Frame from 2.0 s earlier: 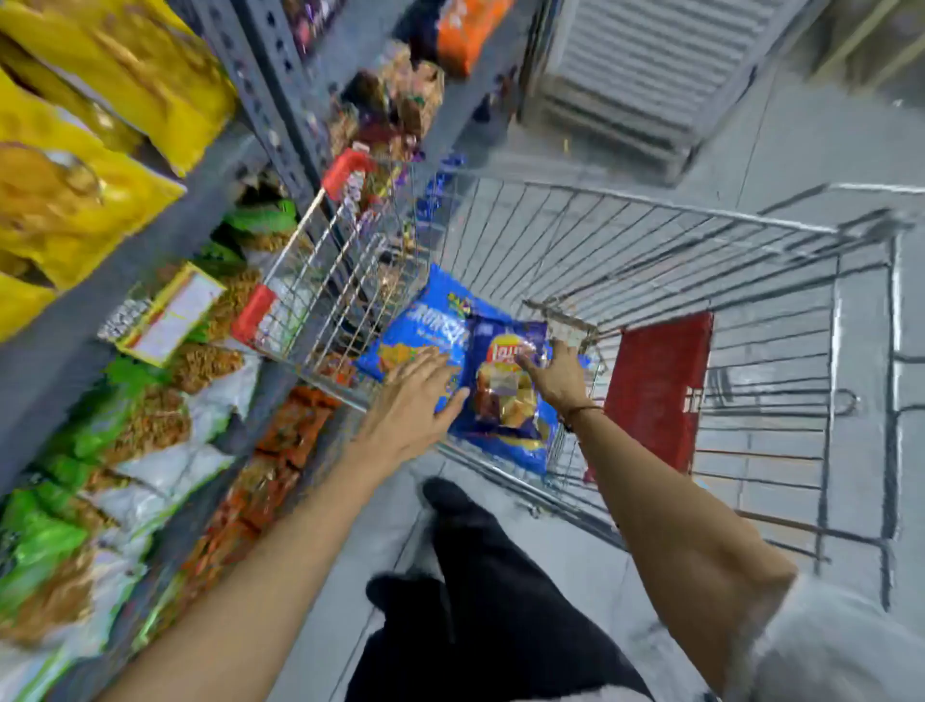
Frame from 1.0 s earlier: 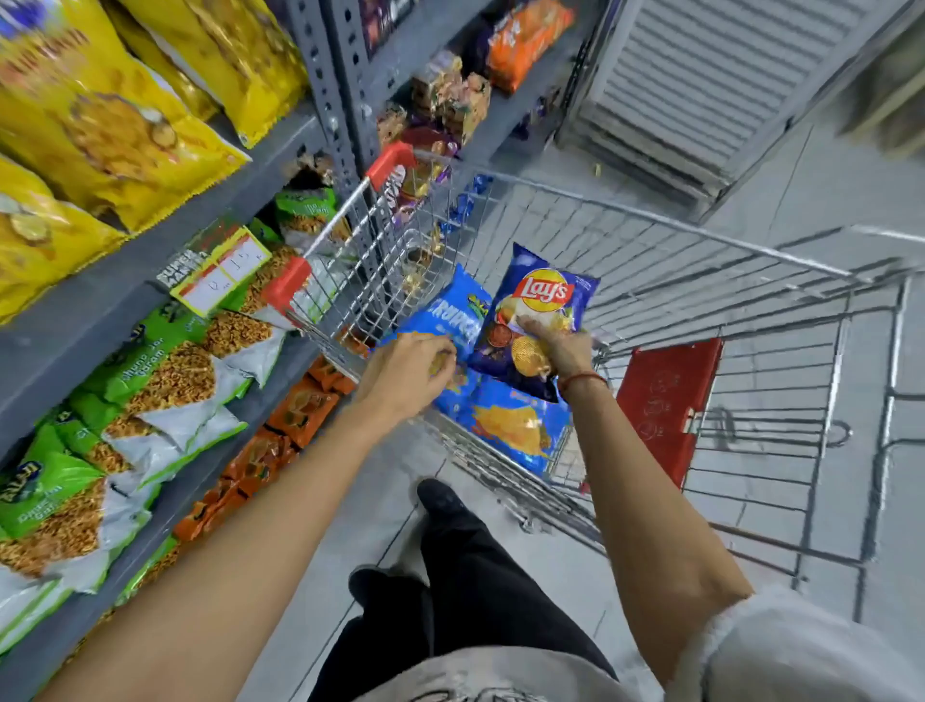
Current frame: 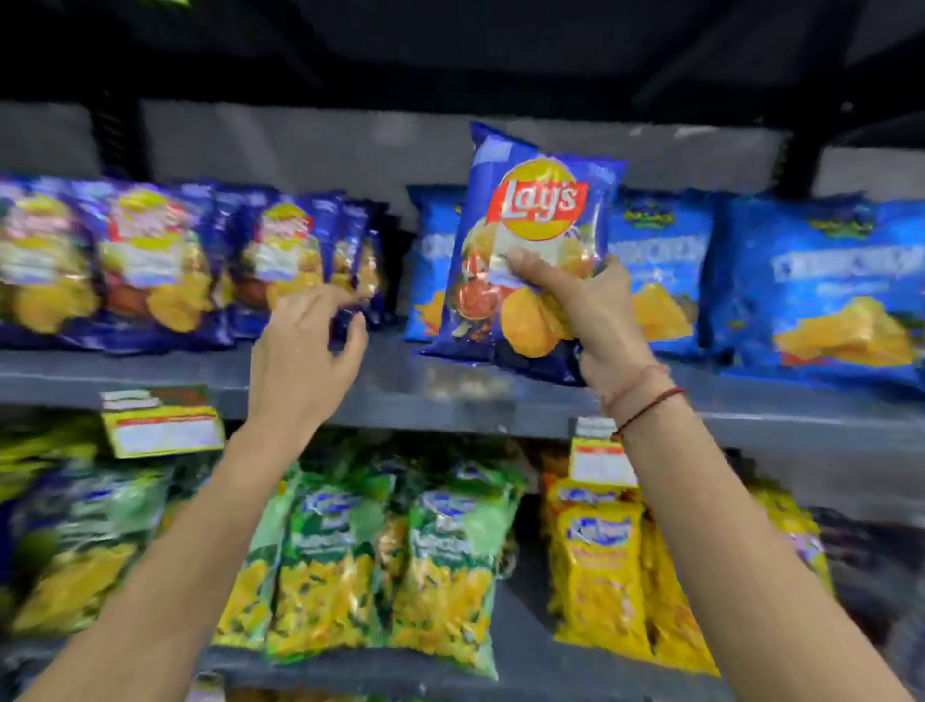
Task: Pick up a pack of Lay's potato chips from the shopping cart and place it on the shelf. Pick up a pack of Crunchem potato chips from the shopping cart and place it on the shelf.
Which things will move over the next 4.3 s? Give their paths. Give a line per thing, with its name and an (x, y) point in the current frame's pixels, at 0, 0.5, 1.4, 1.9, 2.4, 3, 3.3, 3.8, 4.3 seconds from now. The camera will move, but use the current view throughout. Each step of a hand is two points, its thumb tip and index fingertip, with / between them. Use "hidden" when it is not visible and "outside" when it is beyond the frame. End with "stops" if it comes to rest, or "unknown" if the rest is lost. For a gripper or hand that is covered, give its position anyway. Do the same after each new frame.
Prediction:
dark blue Lay's chips pack: (523, 258) (354, 270) (285, 283) stops
left hand: (356, 318)/(350, 300) (287, 367)/(286, 393) (285, 370)/(287, 383) (502, 407)/(501, 398) outside outside outside outside outside
right hand: (507, 264)/(529, 249) (330, 272)/(377, 255) (306, 274)/(356, 267) (589, 379)/(616, 364) outside outside outside outside outside

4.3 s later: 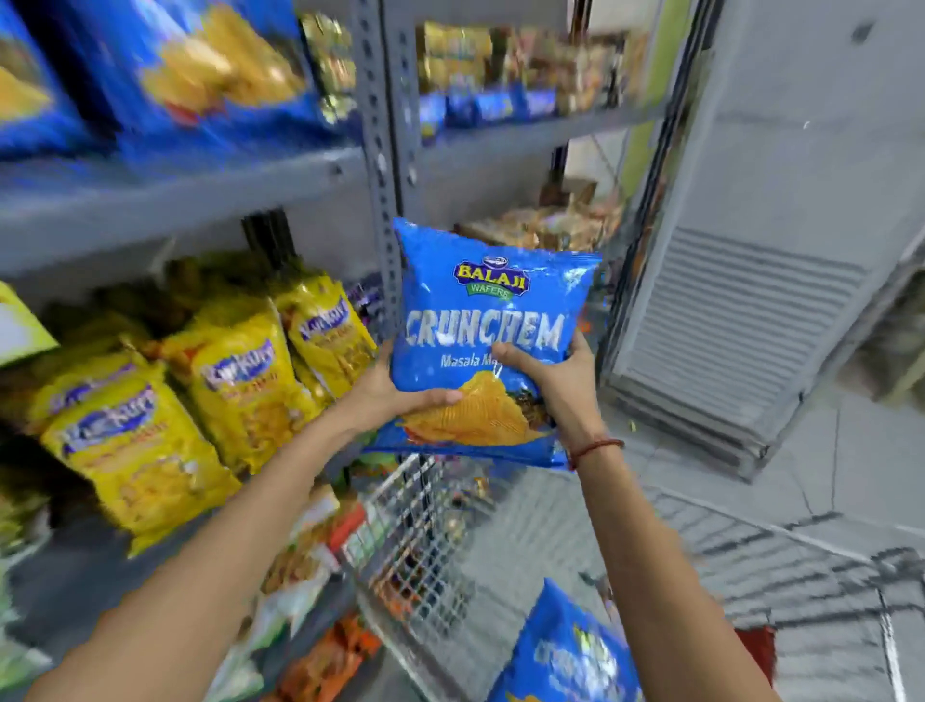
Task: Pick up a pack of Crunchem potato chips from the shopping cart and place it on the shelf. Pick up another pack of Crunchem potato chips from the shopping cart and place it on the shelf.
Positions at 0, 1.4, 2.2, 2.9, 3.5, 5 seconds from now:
blue Balaji Crunchem chips pack: (484, 347) outside outside stops
left hand: (462, 397)/(439, 342) outside (380, 355)/(371, 327) (540, 669)/(509, 608) (550, 684)/(522, 642) unknown
right hand: (494, 357)/(523, 327) outside (444, 353)/(463, 347) (578, 688)/outside (564, 652)/(590, 660) unknown

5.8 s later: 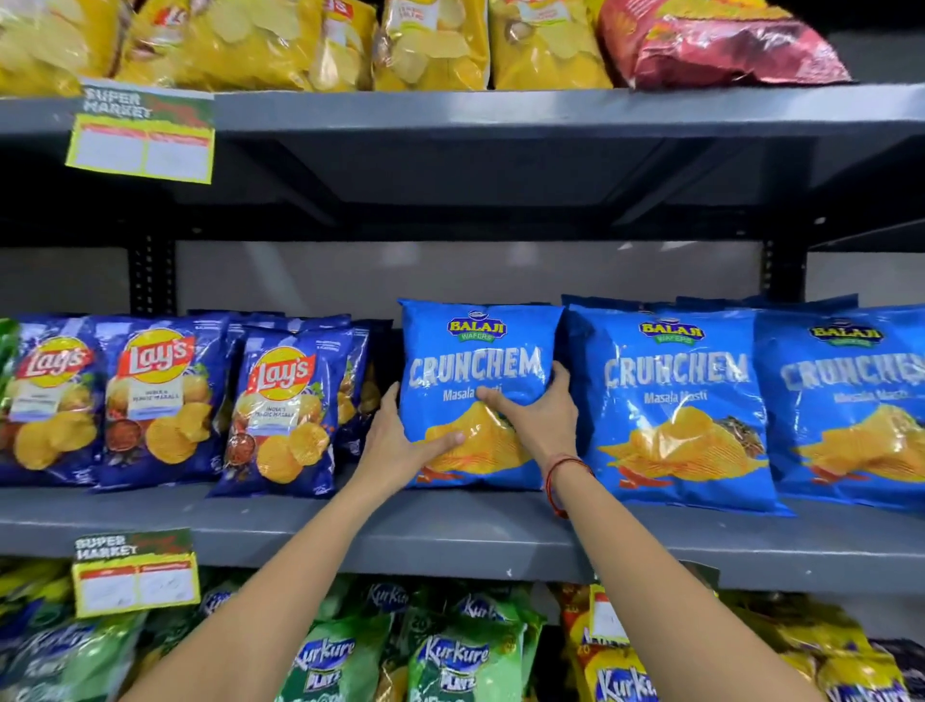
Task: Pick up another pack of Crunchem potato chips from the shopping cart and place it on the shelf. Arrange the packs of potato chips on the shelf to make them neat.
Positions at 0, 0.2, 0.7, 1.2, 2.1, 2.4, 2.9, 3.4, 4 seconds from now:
left hand: (465, 436)/(406, 378) (409, 433)/(374, 377) (206, 486)/(198, 461) (171, 506)/(175, 531) (220, 454)/(206, 433) (357, 396)/(343, 368) (427, 347)/(407, 354) (425, 362)/(405, 357) (632, 380)/(588, 351)
right hand: (476, 388)/(542, 362) (481, 356)/(554, 324) (260, 443)/(329, 412) (253, 448)/(314, 409) (308, 403)/(364, 363) (441, 364)/(477, 340) (506, 366)/(538, 368) (511, 365)/(557, 359) (730, 362)/(767, 366)

